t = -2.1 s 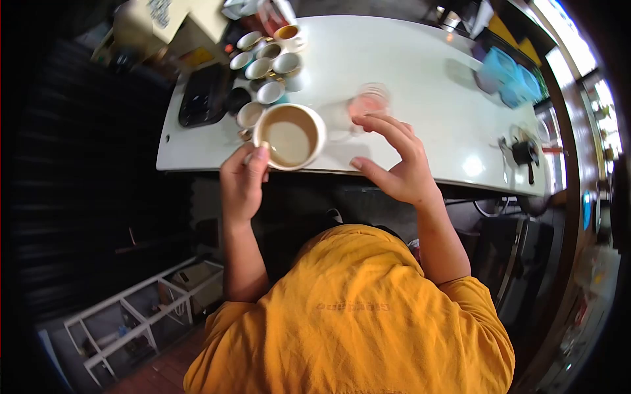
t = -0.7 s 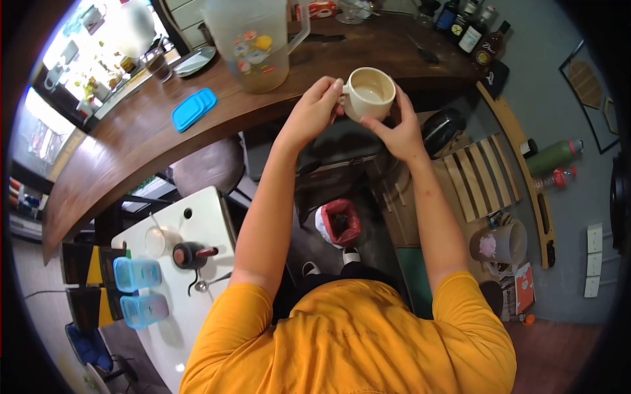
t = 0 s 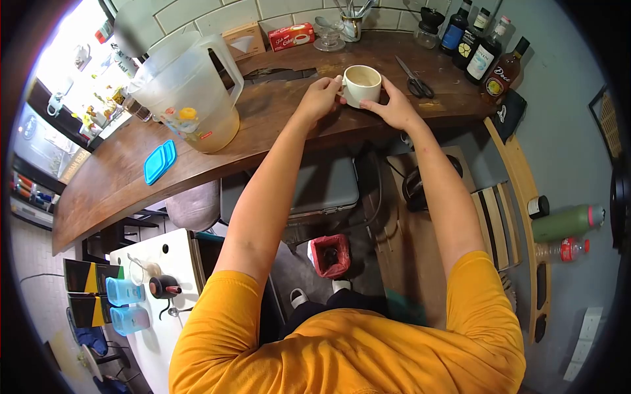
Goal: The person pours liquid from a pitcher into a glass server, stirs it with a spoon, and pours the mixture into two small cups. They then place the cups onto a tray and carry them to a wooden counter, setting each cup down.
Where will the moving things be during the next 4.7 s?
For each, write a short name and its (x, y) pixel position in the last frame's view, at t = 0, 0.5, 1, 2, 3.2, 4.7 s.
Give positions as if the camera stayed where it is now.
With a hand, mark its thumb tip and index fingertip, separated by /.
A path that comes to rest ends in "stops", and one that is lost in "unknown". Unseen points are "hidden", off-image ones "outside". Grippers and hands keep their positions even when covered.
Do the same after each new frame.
left hand: (340, 74)/(344, 85) (339, 67)/(340, 78) (261, 168)/(265, 170) outside outside outside
right hand: (361, 101)/(371, 71) (358, 92)/(373, 63) (333, 127)/(332, 119) outside outside outside

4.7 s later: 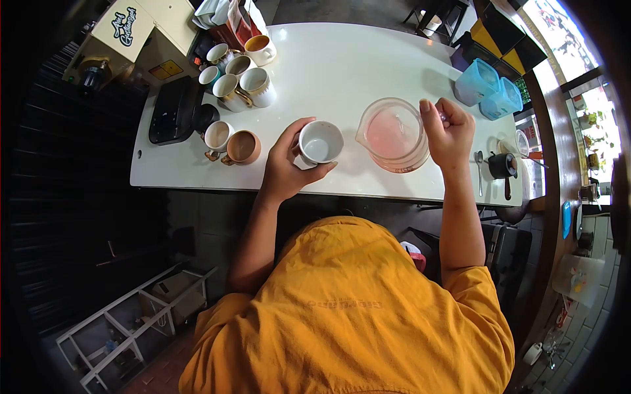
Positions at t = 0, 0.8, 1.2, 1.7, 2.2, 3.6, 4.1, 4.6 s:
small teal cup with white interior: (318, 144) (335, 152) (337, 150) (345, 145) stops
left hand: (331, 162)/(313, 116) (345, 172)/(330, 127) (347, 167)/(332, 125) (356, 161)/(341, 123) stops
right hand: (418, 100)/(442, 126) (394, 101)/(429, 112) (395, 101)/(432, 112) (396, 99)/(431, 109) (390, 103)/(427, 112) (384, 100)/(424, 107) (383, 97)/(424, 106) (378, 100)/(418, 103)

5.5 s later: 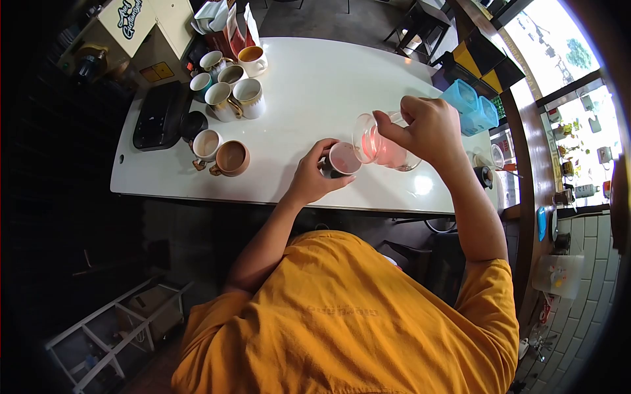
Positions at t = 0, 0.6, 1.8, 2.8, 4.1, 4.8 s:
glass server with handle: (385, 143) (384, 144) hidden (386, 152) (388, 157) (388, 160)
left hand: (352, 177)/(339, 141) (350, 180)/(338, 144) (347, 189)/(341, 152) (353, 188)/(343, 148) (355, 189)/(347, 148) (355, 188)/(350, 150)

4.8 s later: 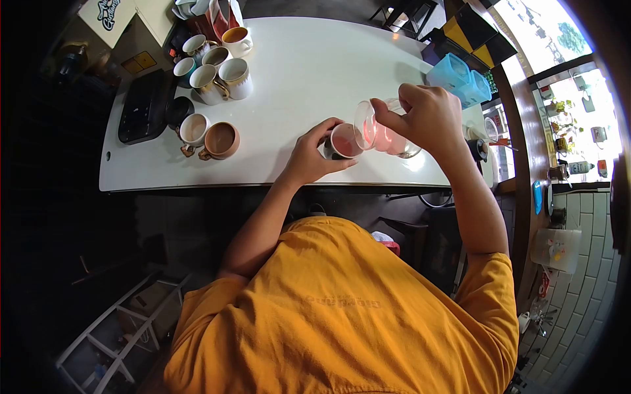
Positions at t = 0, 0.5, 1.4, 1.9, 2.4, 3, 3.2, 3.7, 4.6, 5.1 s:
glass server with handle: (385, 129) (384, 129) (406, 144) (408, 143) (384, 140) (371, 130) (368, 130) (366, 129) (386, 110) (390, 89)
small teal cup with white interior: (344, 141) (342, 142) (319, 105) (323, 95) (323, 90) stops
small teal cup with white interior: (185, 70) (185, 70) (185, 70) (185, 70) (185, 70) (185, 70) (185, 70) (186, 70) (194, 66) (307, 104)
left hand: (352, 162)/(344, 122) (348, 161)/(340, 121) (329, 116)/(311, 93) (336, 109)/(312, 82) (285, 110)/(270, 94) (180, 82)/(165, 69) (187, 80)/(173, 61) (195, 74)/(185, 61) (214, 76)/(188, 47) (319, 125)/(305, 77)
right hand: (374, 102)/(415, 111) (374, 104)/(409, 111) (431, 124)/(440, 149) (434, 124)/(442, 149) (405, 114)/(418, 135) (401, 101)/(407, 124) (399, 106)/(404, 129) (400, 128)/(393, 147) (413, 102)/(417, 119) (407, 76)/(443, 85)

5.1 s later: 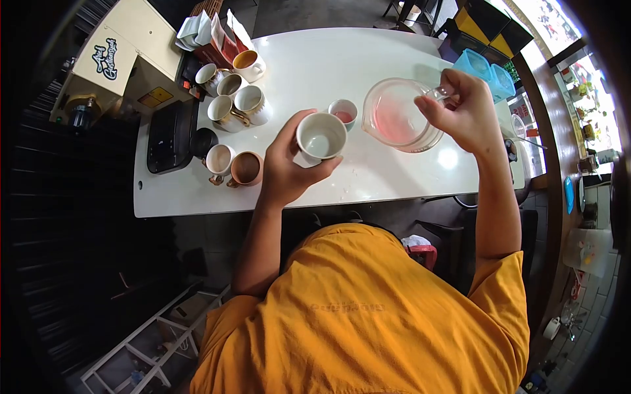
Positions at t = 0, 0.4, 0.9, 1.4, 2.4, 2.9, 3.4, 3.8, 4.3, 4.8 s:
glass server with handle: (402, 115) (396, 106) (384, 105) (372, 104) (367, 106) (372, 108) (379, 110) (380, 112) (381, 115) (382, 117)
small teal cup with white interior: (320, 138) (336, 141) (337, 141) (334, 140) (333, 140) (338, 142) (344, 140) stops
left hand: (335, 159)/(314, 110) (348, 162)/(331, 116) (351, 161)/(332, 117) (346, 159)/(329, 117) (345, 159)/(329, 117) (350, 161)/(334, 118) (357, 161)/(342, 119) stops
right hand: (418, 100)/(459, 102) (406, 94)/(445, 85) (384, 98)/(430, 86) (369, 101)/(415, 83) (366, 101)/(407, 83) (368, 106)/(410, 88) (378, 109)/(418, 91) (378, 112)/(418, 94) (378, 115)/(418, 97) (379, 117)/(419, 99)

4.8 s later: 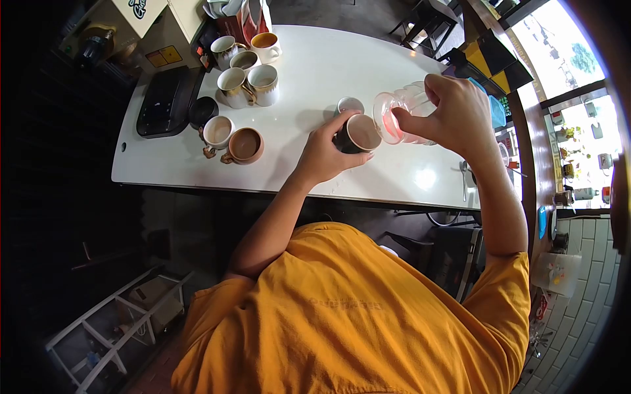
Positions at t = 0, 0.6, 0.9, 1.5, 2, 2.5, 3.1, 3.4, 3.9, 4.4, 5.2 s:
right hand: (405, 113)/(438, 106) (402, 112)/(436, 105) (400, 110)/(435, 104) (400, 108)/(438, 103) (401, 111)/(439, 104) (402, 112)/(441, 107) (403, 113)/(437, 107) (399, 114)/(440, 110) (396, 114)/(436, 109) (394, 116)/(434, 110) (392, 118)/(430, 108)

